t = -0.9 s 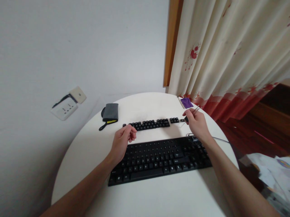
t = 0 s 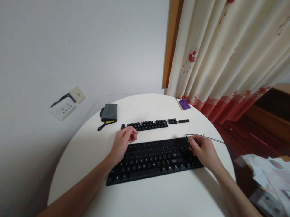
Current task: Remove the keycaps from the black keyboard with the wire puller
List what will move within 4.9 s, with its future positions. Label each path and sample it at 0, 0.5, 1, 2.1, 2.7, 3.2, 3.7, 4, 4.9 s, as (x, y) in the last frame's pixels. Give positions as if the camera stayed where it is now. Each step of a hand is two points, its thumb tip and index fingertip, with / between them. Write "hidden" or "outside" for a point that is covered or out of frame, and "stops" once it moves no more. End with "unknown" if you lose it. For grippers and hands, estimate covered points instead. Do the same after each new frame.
wire keycap puller: (194, 143) (191, 142) (193, 140) (161, 140) (167, 134) (168, 128) (175, 124) stops
black keycap: hidden hidden (182, 146) (148, 144) (147, 140) (160, 130) (172, 126) stops
left hand: (134, 129)/(137, 135) (134, 128)/(137, 135) (135, 129)/(138, 135) (149, 144)/(150, 141) (148, 141)/(148, 138) (144, 134)/(146, 135) (139, 130)/(141, 136) stops
right hand: (188, 138)/(188, 143) (185, 138)/(184, 145) (187, 133)/(187, 141) (154, 137)/(154, 144) (160, 133)/(155, 136) (163, 132)/(162, 131) (174, 128)/(174, 128) (173, 129)/(175, 130) (173, 127)/(174, 127)

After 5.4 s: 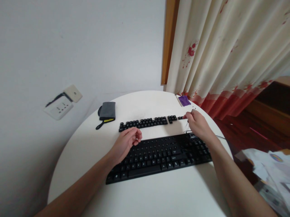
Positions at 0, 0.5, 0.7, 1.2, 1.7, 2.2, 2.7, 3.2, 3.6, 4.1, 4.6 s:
wire keycap puller: (189, 118) (189, 127) (190, 129) (188, 132) (188, 129) (171, 133) (171, 139) (164, 137) (158, 143) (181, 121) (180, 121)
black keycap: hidden hidden hidden hidden (180, 140) (175, 141) (170, 142) (156, 139) (150, 143) (176, 122) (176, 124)
left hand: (138, 129)/(140, 135) (138, 129)/(141, 135) (138, 129)/(140, 136) (139, 129)/(141, 136) (139, 130)/(142, 136) (141, 132)/(143, 137) (142, 132)/(143, 138) (148, 141)/(149, 140) (150, 144)/(148, 140) (142, 132)/(145, 138) (142, 132)/(145, 138)
right hand: (187, 113)/(184, 118) (186, 127)/(188, 133) (186, 130)/(189, 137) (183, 133)/(187, 141) (180, 119)/(182, 130) (168, 131)/(167, 136) (170, 145)/(171, 144) (157, 139)/(154, 139) (153, 144)/(147, 143) (176, 124)/(175, 122) (178, 126)/(179, 124)

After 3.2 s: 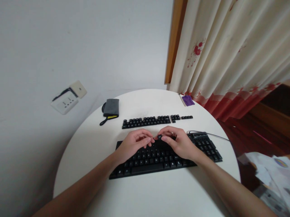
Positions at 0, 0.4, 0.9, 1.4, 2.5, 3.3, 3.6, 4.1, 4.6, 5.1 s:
wire keycap puller: (169, 136) (162, 141) (184, 121) (183, 121) (181, 120) (196, 125) (195, 128) (196, 133) (196, 132) (192, 130)
black keycap: (159, 137) (153, 141) (179, 122) (179, 123) (177, 121) stops
left hand: (152, 139)/(153, 138) (154, 142)/(152, 138) (146, 130)/(149, 136) stops
right hand: (162, 137)/(158, 137) (156, 142)/(151, 140) (179, 123)/(179, 121) (181, 125)/(182, 124) (180, 123)/(180, 122) (191, 119)/(193, 130) (191, 124)/(194, 133) (190, 127)/(193, 135) (187, 130)/(193, 139) (188, 131)/(192, 140)

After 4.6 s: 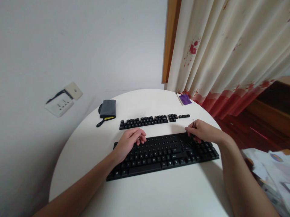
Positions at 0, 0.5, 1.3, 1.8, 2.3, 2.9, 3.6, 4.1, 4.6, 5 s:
wire keycap puller: (192, 130) (188, 129) (192, 129) (165, 135) (156, 140) (160, 136) (160, 137) (162, 134) (183, 118) (182, 119)
black keycap: hidden hidden (189, 138) (156, 138) (150, 140) (148, 138) (147, 137) (154, 132) (180, 123) (179, 122)
left hand: (143, 130)/(145, 136) (143, 130)/(145, 137) (143, 131)/(146, 137) (150, 139)/(150, 135) (150, 142)/(147, 140) (148, 138)/(146, 136) (147, 138)/(146, 136) (145, 132)/(144, 137) (141, 129)/(141, 134) (140, 129)/(140, 135)
right hand: (184, 129)/(190, 137) (184, 130)/(189, 138) (185, 124)/(190, 134) (164, 126)/(161, 134) (155, 136)/(154, 146) (161, 127)/(155, 134) (157, 135)/(149, 134) (157, 134)/(155, 132) (181, 123)/(182, 123) (181, 124)/(183, 123)

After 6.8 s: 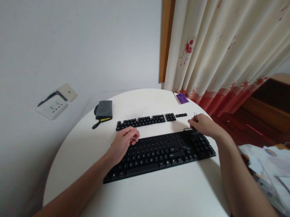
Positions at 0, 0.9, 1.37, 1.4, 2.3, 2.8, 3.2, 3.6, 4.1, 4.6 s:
wire keycap puller: (194, 122) (196, 127) (193, 130) (193, 130) (198, 128) (168, 133) (154, 141) (155, 140) (167, 138) (155, 145)
black keycap: hidden hidden hidden hidden (191, 138) (158, 135) (146, 141) (144, 141) (142, 137) (144, 142)
left hand: (138, 130)/(138, 136) (138, 130)/(138, 136) (139, 131)/(139, 137) (139, 131)/(139, 137) (140, 131)/(139, 138) (146, 138)/(148, 134) (148, 144)/(148, 138) (146, 143)/(147, 139) (144, 139)/(144, 135) (146, 142)/(142, 139)
right hand: (189, 122)/(193, 129) (188, 128)/(193, 135) (188, 133)/(191, 138) (189, 133)/(191, 138) (188, 126)/(194, 136) (166, 126)/(163, 135) (153, 138)/(151, 145) (153, 137)/(151, 144) (159, 131)/(153, 136) (146, 146)/(143, 144)

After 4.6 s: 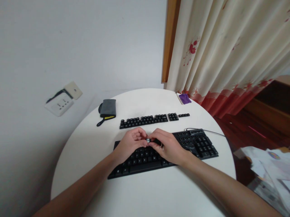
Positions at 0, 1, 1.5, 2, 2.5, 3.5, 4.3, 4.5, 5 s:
wire keycap puller: (158, 143) (188, 119) (187, 117) (186, 117) (187, 116) (200, 123) (202, 123) (202, 127) (206, 129)
black keycap: (148, 140) (183, 121) (182, 119) stops
left hand: (150, 140)/(145, 138) (141, 127)/(144, 135) (142, 128)/(144, 135) stops
right hand: (150, 144)/(147, 142) (185, 123)/(187, 123) (184, 121)/(184, 120) (184, 120)/(184, 120) (184, 119)/(185, 119) (194, 118)/(198, 127) (193, 124)/(199, 133) (193, 128)/(199, 136) (196, 126)/(200, 136)

